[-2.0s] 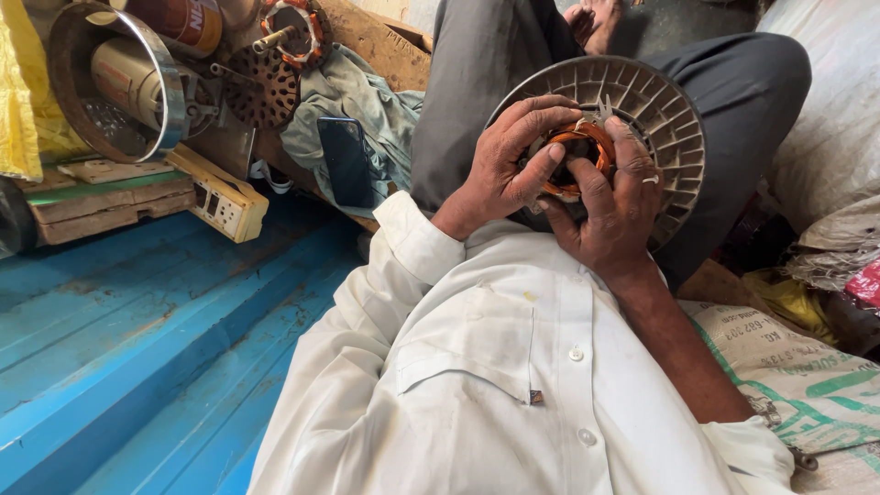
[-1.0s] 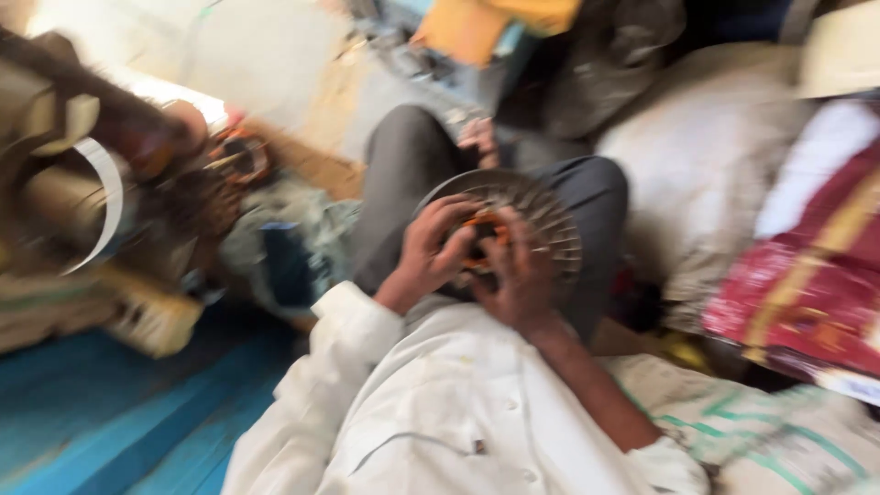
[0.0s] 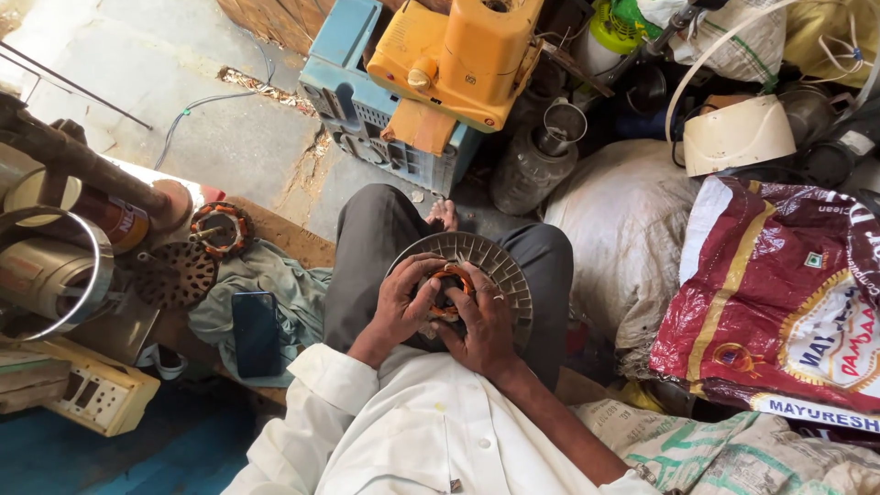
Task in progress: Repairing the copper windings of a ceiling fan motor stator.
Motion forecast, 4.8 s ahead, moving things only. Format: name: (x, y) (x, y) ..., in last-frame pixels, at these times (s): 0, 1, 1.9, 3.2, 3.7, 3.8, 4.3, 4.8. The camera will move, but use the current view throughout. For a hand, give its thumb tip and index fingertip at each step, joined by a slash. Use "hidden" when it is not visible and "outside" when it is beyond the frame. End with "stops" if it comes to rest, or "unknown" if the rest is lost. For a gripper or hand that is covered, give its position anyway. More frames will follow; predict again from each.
left hand: (436, 281)/(441, 264) (436, 279)/(442, 261) (440, 284)/(445, 263) (443, 295)/(454, 267) (428, 284)/(439, 256) (422, 279)/(436, 252) stops

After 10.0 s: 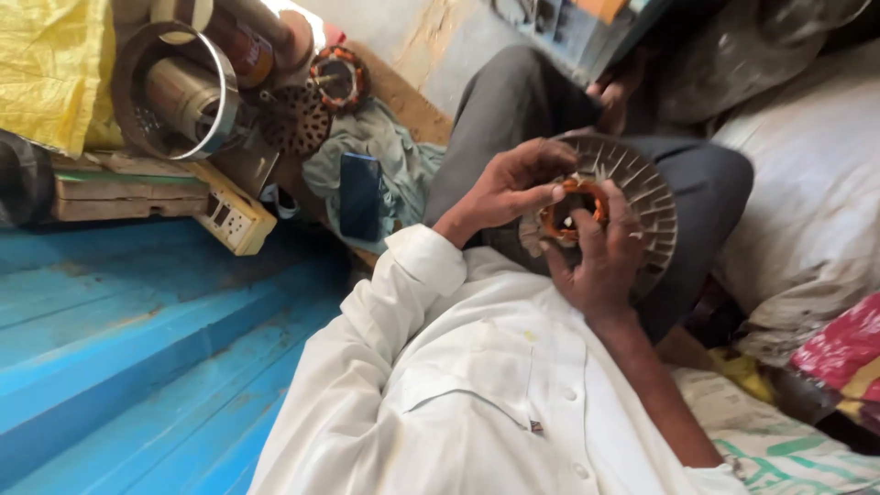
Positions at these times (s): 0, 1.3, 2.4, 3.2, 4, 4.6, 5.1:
left hand: (558, 191)/(571, 162) (563, 180)/(578, 153) (562, 183)/(575, 153) (562, 184)/(575, 154) (565, 205)/(573, 171) (637, 176)/(656, 110) (576, 230)/(571, 217)
right hand: (542, 240)/(576, 203) (546, 233)/(579, 200) (544, 233)/(577, 199) (544, 233)/(578, 198) (588, 219)/(607, 178) (618, 214)/(628, 186) (601, 214)/(615, 192)

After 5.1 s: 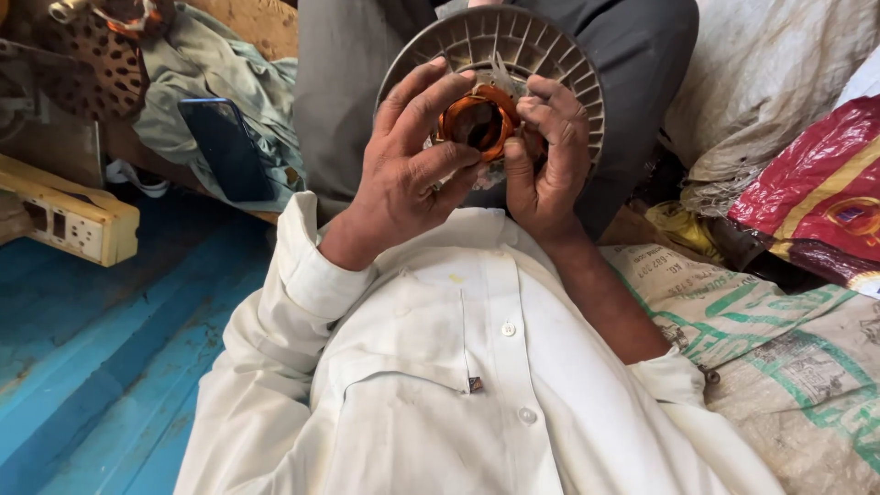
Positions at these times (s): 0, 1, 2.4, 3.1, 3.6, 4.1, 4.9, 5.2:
left hand: (486, 168)/(475, 154) (489, 183)/(471, 152) (425, 126)/(437, 112) (464, 172)/(479, 145) (461, 177)/(466, 161) (453, 185)/(468, 166) (439, 173)/(465, 144) (448, 170)/(464, 146)
right hand: (511, 141)/(523, 108) (497, 169)/(487, 152) (480, 170)/(483, 155) (487, 159)/(484, 142) (478, 161)/(476, 146) (481, 167)/(478, 149) (473, 162)/(479, 140) (467, 162)/(472, 141)

